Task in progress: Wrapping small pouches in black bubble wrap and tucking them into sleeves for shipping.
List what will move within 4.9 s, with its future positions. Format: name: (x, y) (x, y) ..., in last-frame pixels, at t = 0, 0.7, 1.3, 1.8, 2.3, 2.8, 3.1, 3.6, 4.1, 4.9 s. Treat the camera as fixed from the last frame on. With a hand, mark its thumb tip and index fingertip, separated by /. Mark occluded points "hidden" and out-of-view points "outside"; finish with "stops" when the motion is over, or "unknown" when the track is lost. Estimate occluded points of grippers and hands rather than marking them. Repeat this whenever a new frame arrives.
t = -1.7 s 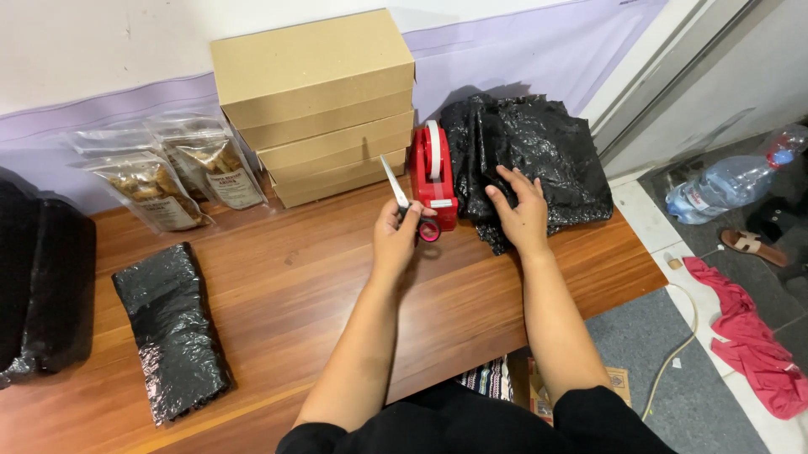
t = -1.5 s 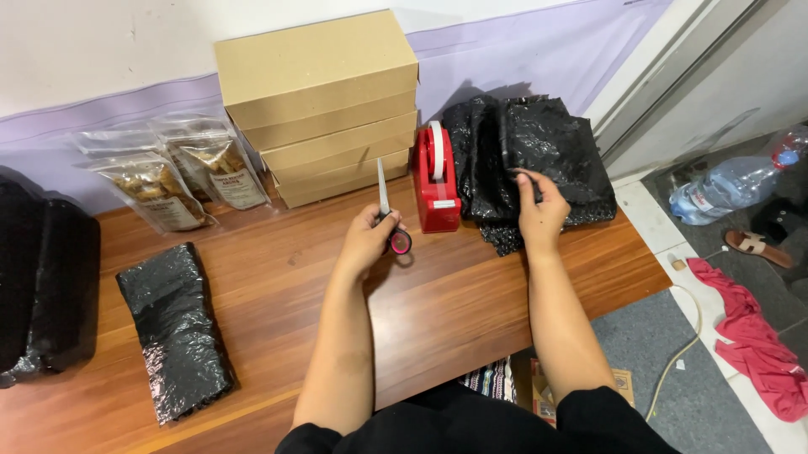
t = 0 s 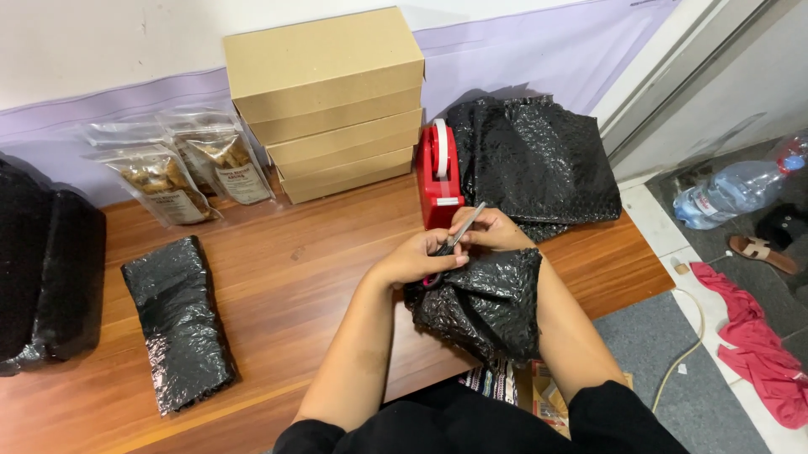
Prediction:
pink-handled scissors: (451, 243) (515, 183) stops
black bubble wrap sheet: (482, 303) (486, 292) (479, 246) (329, 262) (340, 275) (331, 252) (311, 266) (303, 277) (337, 296) (342, 277)
left hand: (466, 258)/(462, 253) (453, 275)/(454, 243) (433, 225)/(434, 224) (295, 213)/(305, 215) (303, 279)/(291, 242) (293, 243)/(304, 247) (262, 239)/(281, 246) (261, 248)/(241, 238) (276, 260)/(258, 234) (317, 279)/(320, 266)
right hand: (460, 242)/(450, 233) (533, 167)/(551, 147) (550, 184)/(541, 172) (359, 274)/(348, 264) (364, 229)/(348, 243) (369, 217)/(344, 219) (334, 266)/(345, 234) (348, 259)/(343, 258) (351, 244)/(347, 215) (353, 249)/(349, 202)

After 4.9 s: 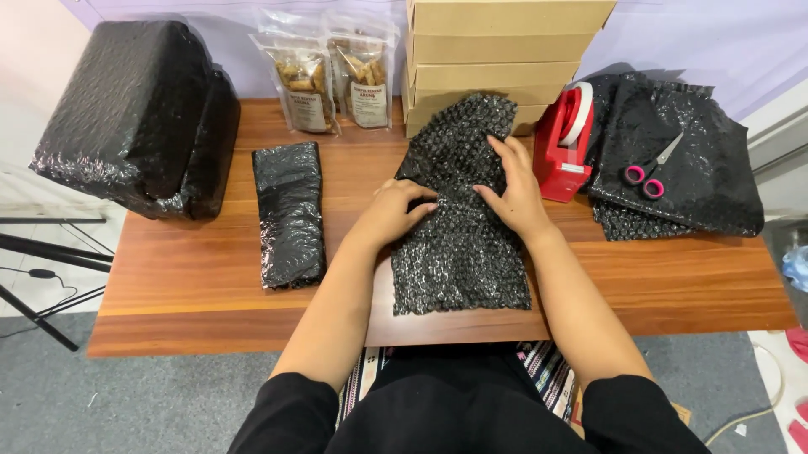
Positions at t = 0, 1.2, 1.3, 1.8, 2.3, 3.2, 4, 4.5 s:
black bubble wrap sheet: (457, 212) (441, 221) (441, 221) (441, 222) (438, 224) (429, 210) (437, 224) (435, 223)
clear snack pouch: (302, 86) (302, 86) (302, 86) (302, 86) (302, 86) (302, 86) (442, 158) (439, 202)
left hand: (433, 207)/(437, 196) (424, 260)/(410, 183) (424, 258)/(409, 182) (341, 220)/(314, 186) (400, 222)/(404, 190) (392, 216)/(388, 187) (397, 216)/(385, 185) (380, 213)/(379, 186)
right hand: (475, 187)/(490, 138) (449, 233)/(450, 187) (449, 232)/(449, 187) (451, 223)/(449, 184) (427, 195)/(425, 182) (333, 115)/(334, 111) (474, 141)/(473, 136) (459, 235)/(462, 172)

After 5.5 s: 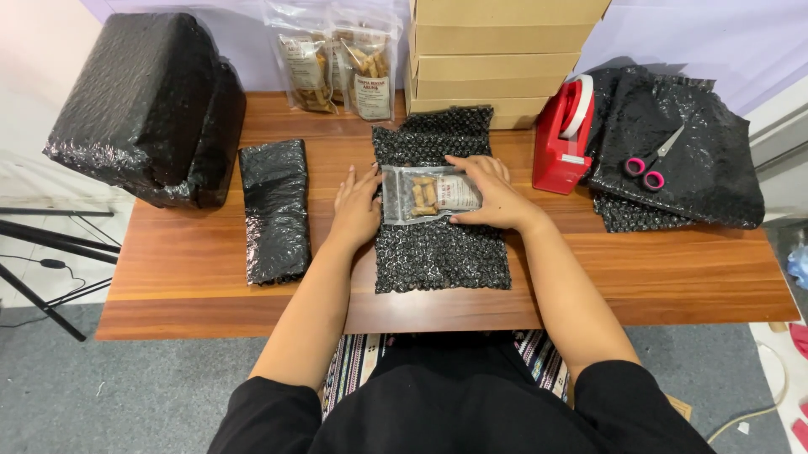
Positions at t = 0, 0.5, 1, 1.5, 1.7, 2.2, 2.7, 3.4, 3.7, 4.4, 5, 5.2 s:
left hand: (378, 201)/(386, 177) (380, 204)/(388, 178) (384, 219)/(382, 197) (386, 225)/(383, 197) (388, 227)/(383, 198) (368, 199)/(377, 189) (381, 160)/(369, 151) (399, 166)/(375, 156) (379, 153)/(368, 143) (381, 168)/(375, 158) stops
right hand: (452, 223)/(447, 160) (450, 227)/(444, 164) (447, 224)/(444, 161) (450, 226)/(445, 161) (452, 226)/(446, 161) (485, 156)/(482, 139) (499, 154)/(503, 150) (480, 157)/(500, 127) (497, 147)/(509, 124) (463, 223)/(459, 157) stops

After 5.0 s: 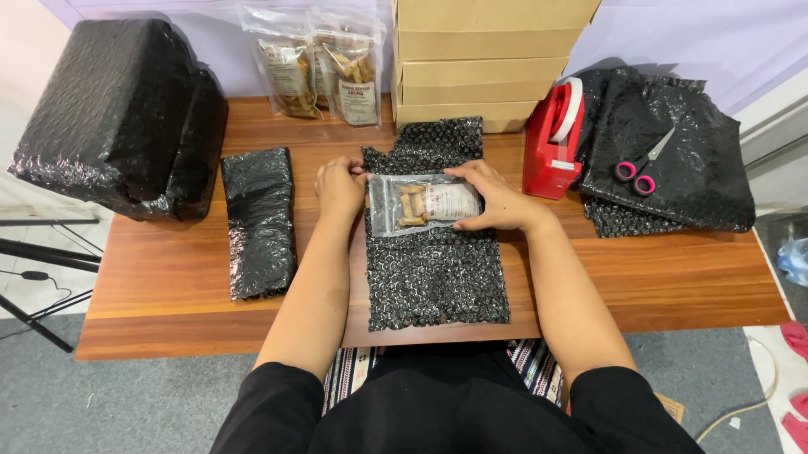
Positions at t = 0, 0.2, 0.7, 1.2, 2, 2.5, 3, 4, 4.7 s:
black bubble wrap sheet: (433, 235) (433, 234) (434, 235) (434, 233) (437, 248) (438, 252) (423, 251) stops
left hand: (367, 178)/(361, 166) (367, 176)/(361, 166) (391, 225)/(366, 160) (372, 163)/(358, 150) (370, 181)/(374, 173) (386, 218)/(385, 181) (379, 202)/(381, 184) (417, 245)/(433, 206) (414, 231)/(431, 209)
right hand: (454, 231)/(446, 173) (455, 234)/(446, 172) (451, 241)/(443, 175) (468, 158)/(486, 134) (493, 180)/(479, 160) (500, 192)/(479, 195) (462, 228)/(464, 180) (465, 233)/(459, 190) (462, 214)/(460, 182)

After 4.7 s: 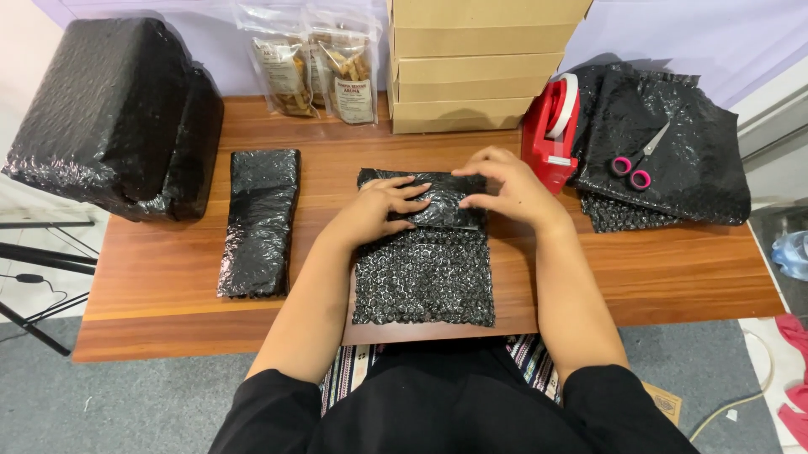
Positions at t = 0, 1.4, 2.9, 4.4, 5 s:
black bubble wrap sheet: (423, 247) (428, 249) (432, 247) (434, 207) (434, 197)
left hand: (413, 227)/(430, 205) (413, 235)/(426, 218) (376, 272)/(394, 249) (380, 251)/(373, 214) (379, 216)/(368, 206)
right hand: (460, 209)/(458, 177) (454, 231)/(449, 213) (487, 252)/(483, 246) (480, 229)/(477, 221) (485, 206)/(483, 203)

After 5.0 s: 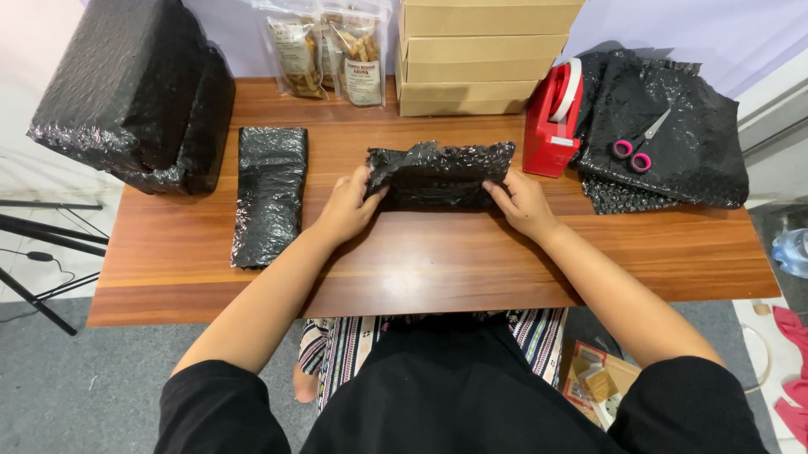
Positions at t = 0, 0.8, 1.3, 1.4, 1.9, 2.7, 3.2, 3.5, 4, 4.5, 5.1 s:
black bubble wrap sheet: (438, 174) (432, 172) (426, 170) (425, 170) (422, 166) (419, 166) (421, 165) (418, 166) (420, 167) (425, 147) (431, 179)
left hand: (384, 192)/(373, 182) (390, 183)/(373, 169) (381, 172)/(368, 169) (377, 172)/(363, 171) (374, 170)/(365, 135) (367, 150)/(359, 149) (395, 195)/(365, 136) (372, 164)/(374, 138) (371, 168)/(375, 145) (367, 148)/(373, 129) (380, 195)/(382, 189)
right hand: (487, 182)/(485, 180) (479, 178)/(489, 174) (472, 180)/(477, 156) (475, 178)/(466, 157) (471, 177)/(460, 167) (451, 163)/(473, 135) (451, 162)/(475, 133) (450, 161)/(474, 131) (448, 162)/(467, 128) (459, 146)/(471, 114) (478, 190)/(474, 182)

